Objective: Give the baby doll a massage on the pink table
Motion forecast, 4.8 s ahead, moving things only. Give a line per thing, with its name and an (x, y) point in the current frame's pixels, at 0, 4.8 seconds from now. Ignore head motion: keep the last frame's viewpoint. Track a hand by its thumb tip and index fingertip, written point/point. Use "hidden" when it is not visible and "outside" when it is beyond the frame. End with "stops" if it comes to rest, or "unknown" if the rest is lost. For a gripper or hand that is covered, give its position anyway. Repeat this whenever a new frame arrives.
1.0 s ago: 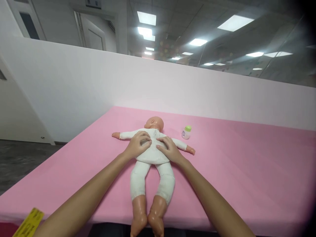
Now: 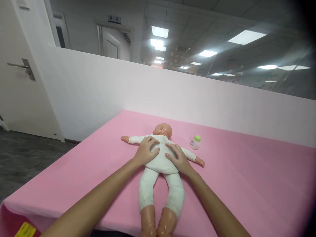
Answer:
baby doll with white cloth body: (162, 163) (164, 157)
right hand: (166, 155)/(166, 145) (176, 149)/(170, 150)

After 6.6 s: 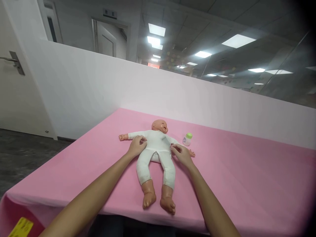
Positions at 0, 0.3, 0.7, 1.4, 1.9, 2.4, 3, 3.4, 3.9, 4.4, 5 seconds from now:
left hand: (144, 143)/(146, 142) (142, 141)/(142, 133) (142, 140)/(140, 131) (141, 139)/(141, 133) (145, 137)/(144, 133) (141, 132)/(138, 130) (143, 131)/(141, 129) (143, 132)/(141, 132) (144, 131)/(139, 128) (141, 128)/(138, 126) (138, 130)/(136, 131)
right hand: (171, 147)/(170, 150) (176, 145)/(178, 143) (177, 147)/(179, 145) (173, 144)/(174, 145) (174, 141)/(174, 147) (176, 142)/(175, 144) (178, 142)/(176, 145) (184, 141)/(183, 140) (181, 139)/(182, 137) (178, 138)/(180, 136) (179, 139)/(182, 138)

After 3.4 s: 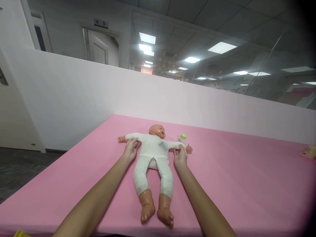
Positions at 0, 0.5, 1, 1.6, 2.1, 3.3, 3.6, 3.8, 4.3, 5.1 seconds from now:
left hand: (139, 139)/(137, 139) (140, 137)/(135, 134) (137, 134)/(133, 133) (134, 137)/(132, 138) (139, 140)/(142, 134) (140, 144)/(143, 139) (139, 139)/(135, 135) (139, 140)/(137, 135) (141, 141)/(140, 138) (140, 142)/(143, 138)
right hand: (180, 145)/(180, 143) (178, 143)/(179, 141) (174, 143)/(177, 139) (176, 143)/(178, 142) (165, 150)/(163, 144) (164, 151)/(162, 144) (172, 143)/(172, 141) (168, 146)/(169, 141) (166, 147)/(166, 143) (163, 149)/(164, 144)

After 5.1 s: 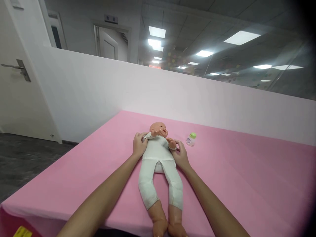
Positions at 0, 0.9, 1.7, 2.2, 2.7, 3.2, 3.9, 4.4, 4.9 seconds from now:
left hand: (146, 138)/(149, 134) (149, 141)/(150, 135) (144, 137)/(144, 143) (154, 135)/(147, 140) (167, 128)/(164, 122) (160, 128)/(162, 123) (162, 129)/(162, 123) (162, 126)/(161, 122) (164, 127)/(162, 123)
right hand: (171, 147)/(172, 142) (172, 146)/(172, 140) (186, 145)/(184, 145) (175, 148)/(177, 146) (174, 132)/(174, 128) (165, 129)/(165, 123) stops

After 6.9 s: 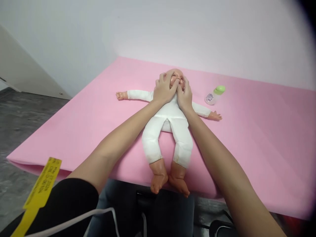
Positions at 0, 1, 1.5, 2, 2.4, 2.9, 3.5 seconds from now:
left hand: (177, 79)/(175, 72) (175, 81)/(174, 72) (172, 79)/(170, 69) (170, 78)/(171, 71) stops

